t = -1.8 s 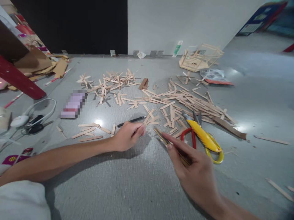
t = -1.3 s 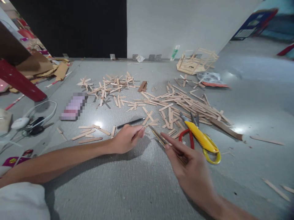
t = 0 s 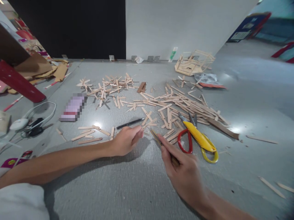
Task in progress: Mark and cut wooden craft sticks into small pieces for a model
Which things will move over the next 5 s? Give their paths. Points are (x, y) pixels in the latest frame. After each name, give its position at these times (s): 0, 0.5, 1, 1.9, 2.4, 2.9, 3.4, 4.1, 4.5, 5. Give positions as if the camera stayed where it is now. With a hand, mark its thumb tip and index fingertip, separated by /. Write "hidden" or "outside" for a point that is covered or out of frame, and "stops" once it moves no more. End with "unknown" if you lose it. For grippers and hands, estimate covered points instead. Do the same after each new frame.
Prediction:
slim metal craft knife: (165, 149) (164, 146) (160, 143) (185, 126) (211, 157) (208, 147) (201, 144) (186, 143) (159, 147) (157, 151)
marked wooden craft stick: (144, 126) (144, 128) (144, 128) (151, 110) (167, 133) (167, 149) (167, 148) (163, 143) (146, 148) (147, 148)
left hand: (143, 131)/(137, 140) (142, 132)/(138, 140) (142, 132)/(137, 139) (144, 117)/(143, 133) (164, 139)/(163, 146) (163, 148)/(160, 165) (160, 148)/(163, 153) (157, 143)/(154, 151) (143, 142)/(136, 146) (144, 143)/(138, 147)
right hand: (164, 148)/(157, 135) (163, 146)/(155, 136) (159, 144)/(152, 134) (185, 139)/(181, 123) (178, 146)/(175, 136) (173, 142)/(170, 158) (172, 139)/(176, 159) (170, 136)/(167, 148) (162, 147)/(151, 143) (160, 150)/(152, 144)

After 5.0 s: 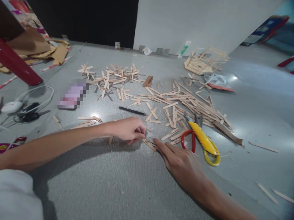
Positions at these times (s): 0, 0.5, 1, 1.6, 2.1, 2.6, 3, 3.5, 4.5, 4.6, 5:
slim metal craft knife: (158, 149) (158, 149) (157, 143) (157, 145) (164, 139) (180, 141) (183, 143) (184, 142) (173, 146) (167, 144) (172, 139)
marked wooden craft stick: (149, 144) (149, 143) (150, 143) (149, 141) (151, 140) (164, 143) (167, 145) (163, 137) (160, 141) (155, 138) (147, 127)
left hand: (146, 139)/(140, 143) (147, 139)/(139, 141) (148, 138)/(139, 142) (147, 138)/(139, 141) (147, 135)/(141, 138) (166, 140)/(158, 150) (172, 143)/(163, 153) (168, 134)/(162, 142) (163, 141)/(158, 148) (159, 139)/(153, 145) (154, 129)/(149, 135)
right hand: (163, 148)/(153, 141) (171, 152)/(155, 141) (170, 145)/(157, 141) (169, 149)/(155, 139) (163, 139)/(158, 138) (171, 138)/(170, 148) (175, 140)/(172, 151) (177, 135)/(171, 143) (170, 144)/(161, 145) (166, 143)/(158, 143) (168, 137)/(162, 133)

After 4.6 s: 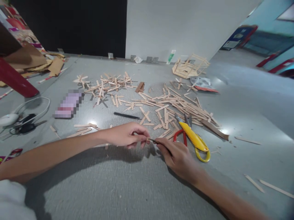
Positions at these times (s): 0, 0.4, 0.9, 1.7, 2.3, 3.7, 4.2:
slim metal craft knife: (160, 145) (164, 140) (164, 149) (149, 145) (148, 146) (160, 146) (158, 148)
marked wooden craft stick: (147, 140) (140, 130) (152, 143) (140, 137) (139, 138) (149, 137) (145, 134)
left hand: (151, 140)/(146, 147) (146, 132)/(143, 137) (156, 141)/(145, 150) (136, 138)/(128, 141) (135, 138)/(127, 140) (147, 135)/(147, 139) (143, 136)/(144, 139)
right hand: (159, 144)/(152, 145) (160, 138)/(155, 135) (163, 146)/(155, 149) (162, 151)/(146, 140) (163, 150)/(146, 140) (158, 146)/(152, 133) (156, 147)/(149, 135)

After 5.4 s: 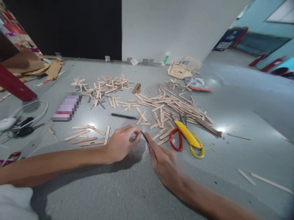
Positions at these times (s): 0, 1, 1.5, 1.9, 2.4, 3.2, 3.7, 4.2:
slim metal craft knife: (147, 141) (148, 141) (146, 140) (145, 142) (147, 140) (153, 135) (146, 139) (145, 139)
marked wooden craft stick: (140, 132) (140, 135) (139, 135) (139, 136) (138, 122) (140, 133) stops
left hand: (138, 133)/(139, 136) (139, 135)/(140, 139) (138, 134)/(139, 138) (138, 135)/(138, 138) (136, 129)/(135, 133) (137, 133)/(136, 137) (134, 133)/(134, 138) (135, 133)/(132, 140)
right hand: (153, 147)/(145, 135) (159, 152)/(151, 147) (157, 151)/(149, 146) (154, 150)/(149, 145) (159, 151)/(151, 146) (159, 141)/(152, 136) (160, 151)/(146, 135) (157, 149)/(143, 135)

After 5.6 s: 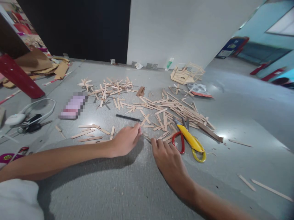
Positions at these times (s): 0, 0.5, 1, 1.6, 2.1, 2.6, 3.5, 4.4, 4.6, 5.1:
slim metal craft knife: (149, 141) (149, 142) (148, 142) (160, 138) (159, 138) (139, 150) (143, 148) (147, 150) (149, 151) (153, 150)
marked wooden craft stick: (142, 123) (145, 138) (146, 138) (144, 136) (136, 124) (132, 126) stops
left hand: (141, 132)/(139, 136) (141, 137)/(134, 142) (139, 137)/(133, 140) (138, 137)/(131, 140) (130, 124)/(129, 130) (129, 123)/(128, 128) (128, 124)/(128, 129) stops
right hand: (161, 147)/(154, 144) (161, 144)/(157, 149) (163, 146)/(159, 150) (171, 144)/(168, 146) (166, 143)/(160, 137) (154, 156)/(141, 146) (162, 157)/(143, 145) (167, 162)/(146, 147) (171, 165)/(148, 149) (173, 164)/(153, 146)

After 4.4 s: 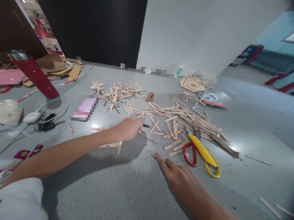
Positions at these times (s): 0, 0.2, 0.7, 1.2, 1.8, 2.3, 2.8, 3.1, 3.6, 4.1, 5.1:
slim metal craft knife: (155, 158) (157, 159) (163, 159) (159, 156) (160, 150) (164, 147) (158, 146) (159, 146) (157, 147) (159, 147) (176, 157)
marked wooden craft stick: (142, 134) (143, 134) (142, 132) (142, 131) (142, 117) (142, 112) hidden hidden hidden hidden hidden
plain wooden craft stick: hidden hidden hidden hidden hidden hidden hidden (171, 116) (158, 119) (134, 157) (128, 149)
left hand: (137, 130)/(137, 134) (137, 129)/(137, 134) (135, 129)/(136, 133) (135, 127)/(136, 132) (143, 118)/(135, 126) (139, 119)/(139, 123) (153, 123)/(159, 124) (170, 122)/(168, 115) (160, 117)/(159, 116) (123, 152)/(124, 157) (113, 156)/(120, 156)
right hand: (177, 173)/(155, 155) (181, 177)/(157, 157) (185, 176)/(163, 155) (175, 164)/(161, 154) (174, 158)/(163, 150) (171, 152)/(165, 145) (163, 151)/(162, 150) (162, 151)/(161, 150) (165, 153)/(162, 154) (169, 154)/(162, 152) (174, 142)/(174, 141)

